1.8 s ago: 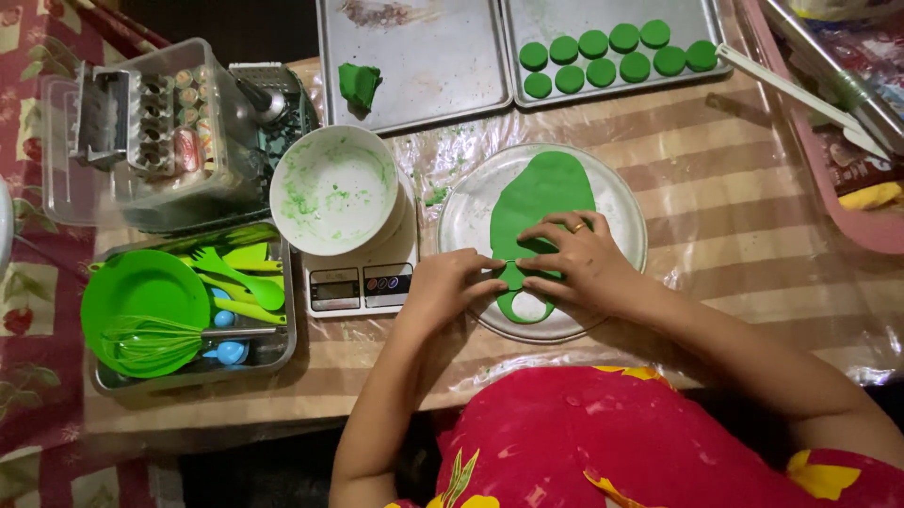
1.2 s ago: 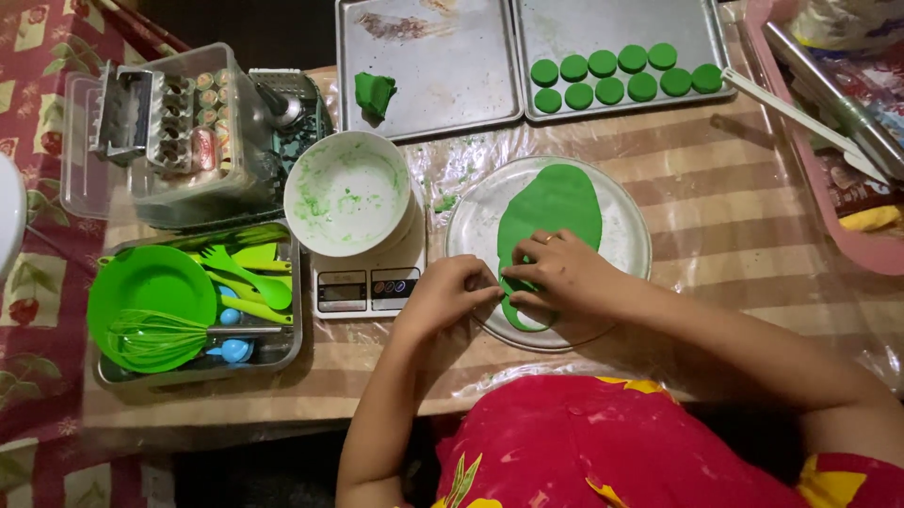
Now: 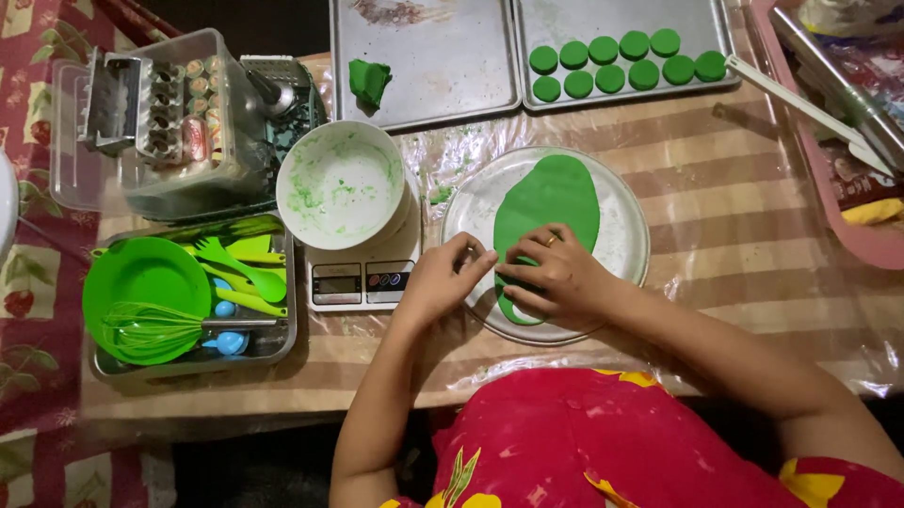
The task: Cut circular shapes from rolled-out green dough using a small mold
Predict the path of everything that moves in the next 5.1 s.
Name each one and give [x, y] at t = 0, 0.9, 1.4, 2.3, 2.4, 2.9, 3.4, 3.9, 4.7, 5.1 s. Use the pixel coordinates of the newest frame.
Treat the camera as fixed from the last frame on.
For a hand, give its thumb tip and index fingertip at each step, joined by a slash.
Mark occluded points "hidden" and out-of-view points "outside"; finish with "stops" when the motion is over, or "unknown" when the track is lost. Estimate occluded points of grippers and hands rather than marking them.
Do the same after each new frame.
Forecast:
left hand: [494, 260]/[484, 261] [485, 246]/[483, 262] [481, 241]/[483, 262] [484, 245]/[482, 262] [483, 244]/[484, 263] [484, 246]/[483, 263] [484, 244]/[483, 264] [487, 246]/[486, 263] [516, 274]/[510, 265] [518, 274]/[508, 271]
right hand: [501, 288]/[498, 274] [501, 288]/[495, 277] [498, 288]/[494, 273] [499, 293]/[506, 268] [500, 293]/[507, 267] [500, 291]/[506, 268] [503, 292]/[505, 271] [508, 299]/[512, 275] [518, 277]/[515, 255] [515, 274]/[505, 257]

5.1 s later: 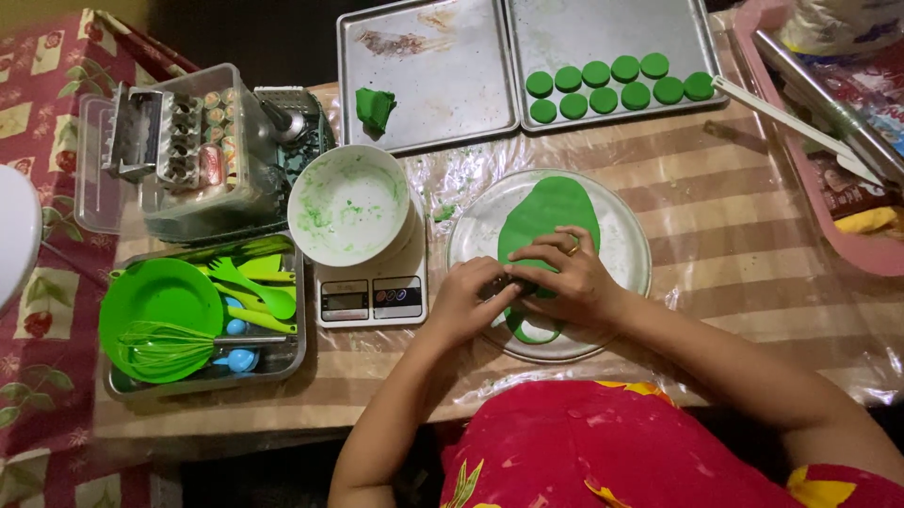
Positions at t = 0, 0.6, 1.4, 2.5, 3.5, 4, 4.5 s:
small round metal cutter: hidden hidden [565, 237] [558, 230] [523, 288] [522, 295] [521, 295]
green dough disc: hidden hidden hidden [515, 269] [494, 259] stops
left hand: [520, 287]/[510, 284] [518, 295]/[513, 289] [514, 276]/[509, 250] [528, 274]/[519, 252] [488, 257]/[479, 236] stops
right hand: [517, 286]/[507, 270] [516, 289]/[508, 279] [553, 257]/[557, 216] [545, 243]/[549, 210] [512, 297]/[513, 260] [512, 313]/[508, 278] [512, 312]/[507, 279]

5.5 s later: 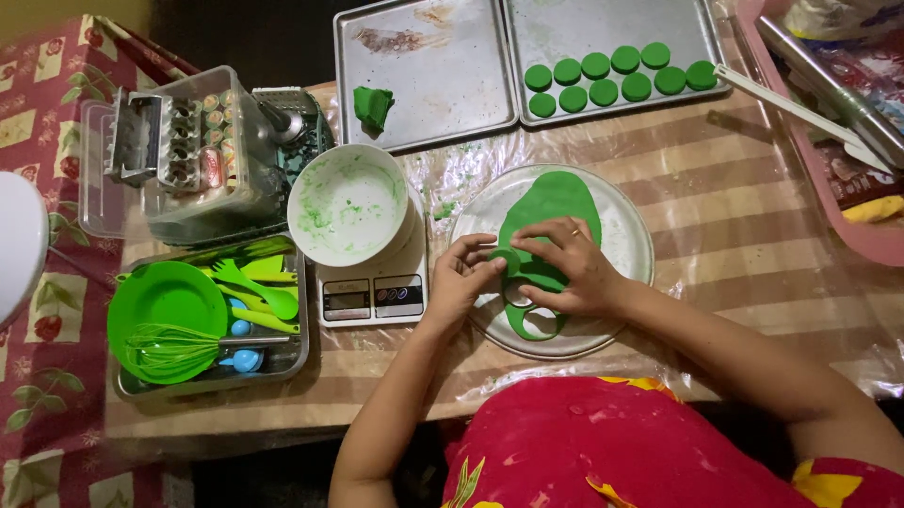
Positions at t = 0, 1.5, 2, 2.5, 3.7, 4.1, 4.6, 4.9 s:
left hand: [500, 261]/[490, 238] [516, 269]/[503, 250] [517, 270]/[505, 252] [503, 260]/[490, 242] [518, 275]/[509, 260] [512, 269]/[500, 249] [492, 256]/[483, 241] [484, 251]/[474, 238]
right hand: [519, 290]/[513, 247] [523, 272]/[531, 252] [530, 262]/[528, 257] [521, 279]/[518, 257] [526, 267]/[528, 261] [519, 291]/[517, 257] [520, 284]/[515, 255] [519, 288]/[511, 267]

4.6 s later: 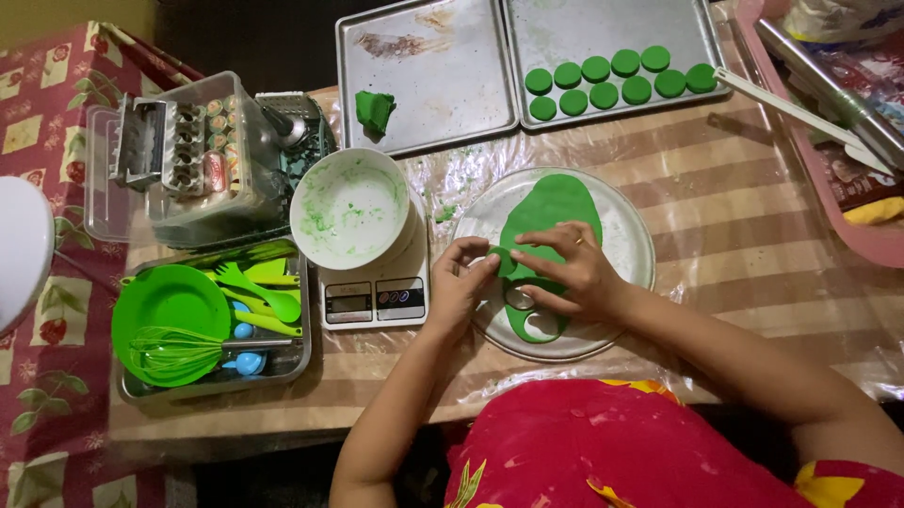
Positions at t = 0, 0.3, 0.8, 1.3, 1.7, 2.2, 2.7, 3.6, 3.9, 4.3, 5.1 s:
green dough disc: [501, 261] [494, 256] [490, 257] [503, 263] [517, 280] [522, 283] [513, 273] [497, 259] [501, 263] stops
left hand: [493, 258]/[483, 243] [484, 253]/[474, 240] [485, 253]/[477, 241] [499, 261]/[489, 243] [523, 290]/[515, 256] [512, 276]/[516, 259] [499, 268]/[503, 250] [499, 265]/[491, 237] [506, 268]/[499, 237] [494, 263]/[493, 239] [505, 268]/[503, 237]
right hand: [520, 286]/[515, 258] [519, 291]/[510, 269] [515, 295]/[503, 260] [520, 297]/[522, 277] [516, 302]/[514, 272] [516, 301]/[514, 264] [530, 278]/[529, 267] [527, 284]/[517, 270] [523, 283]/[514, 257] [519, 287]/[509, 261] [519, 284]/[513, 244]

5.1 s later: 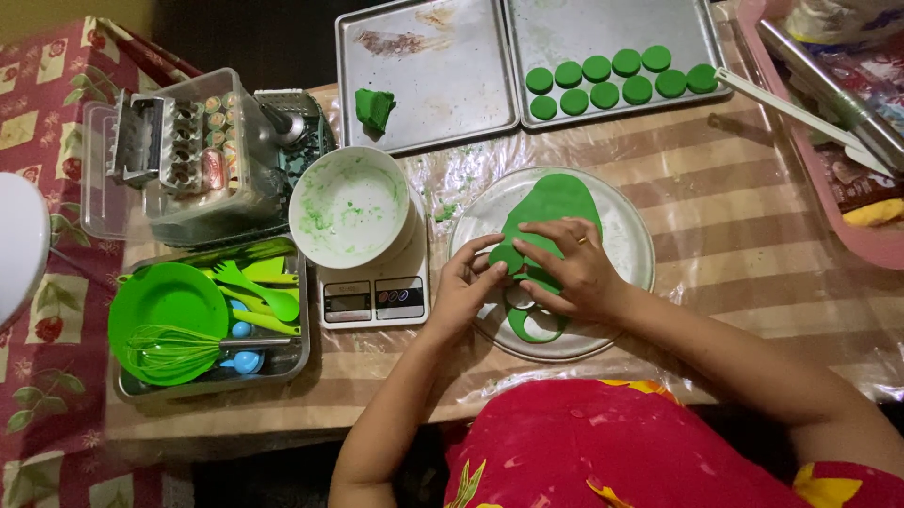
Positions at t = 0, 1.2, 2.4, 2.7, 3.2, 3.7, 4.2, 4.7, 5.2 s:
green dough disc: [504, 260] [527, 276] [526, 276] [515, 275] [516, 271] stops
left hand: [505, 267]/[503, 236] [518, 284]/[514, 241] [515, 281]/[511, 243] [517, 279]/[514, 243] [520, 280]/[520, 244] [515, 283]/[517, 248] [516, 280]/[518, 247] [500, 270]/[507, 241] [516, 279]/[510, 246]
right hand: [519, 283]/[513, 242] [519, 290]/[516, 257] [518, 293]/[519, 257] [522, 291]/[520, 258] [522, 282]/[522, 259] [529, 275]/[532, 264] [529, 278]/[530, 268] [525, 286]/[522, 282] [523, 283]/[524, 254]

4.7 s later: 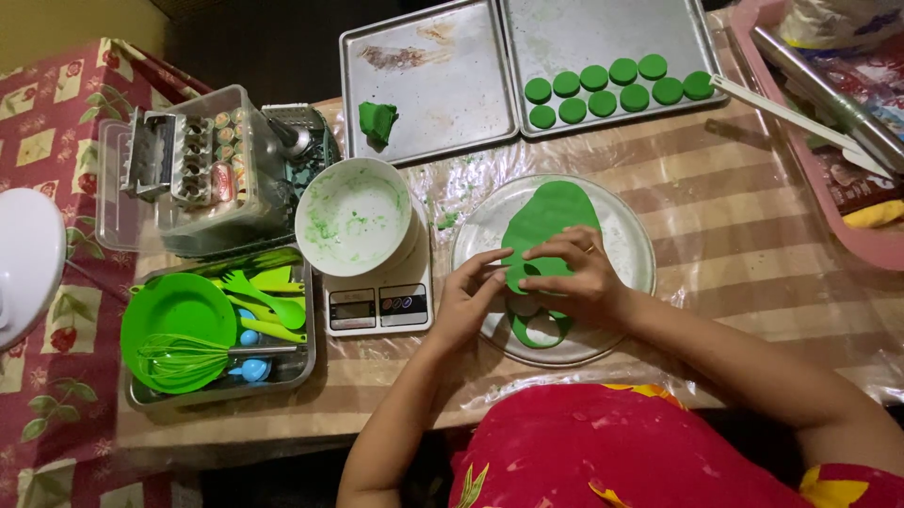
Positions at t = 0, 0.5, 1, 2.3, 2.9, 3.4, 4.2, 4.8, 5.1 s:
left hand: [501, 275]/[507, 248] [516, 284]/[510, 252] [521, 288]/[514, 247] [521, 288]/[520, 275] [514, 282]/[511, 271] [509, 279]/[504, 263] [517, 282]/[508, 258] stops
right hand: [525, 291]/[521, 286] [523, 288]/[524, 259] [527, 280]/[528, 270] [523, 288]/[526, 279] [523, 285]/[530, 278] [537, 263]/[534, 268] [527, 280]/[537, 276] [530, 274]/[537, 276] [522, 285]/[534, 274]

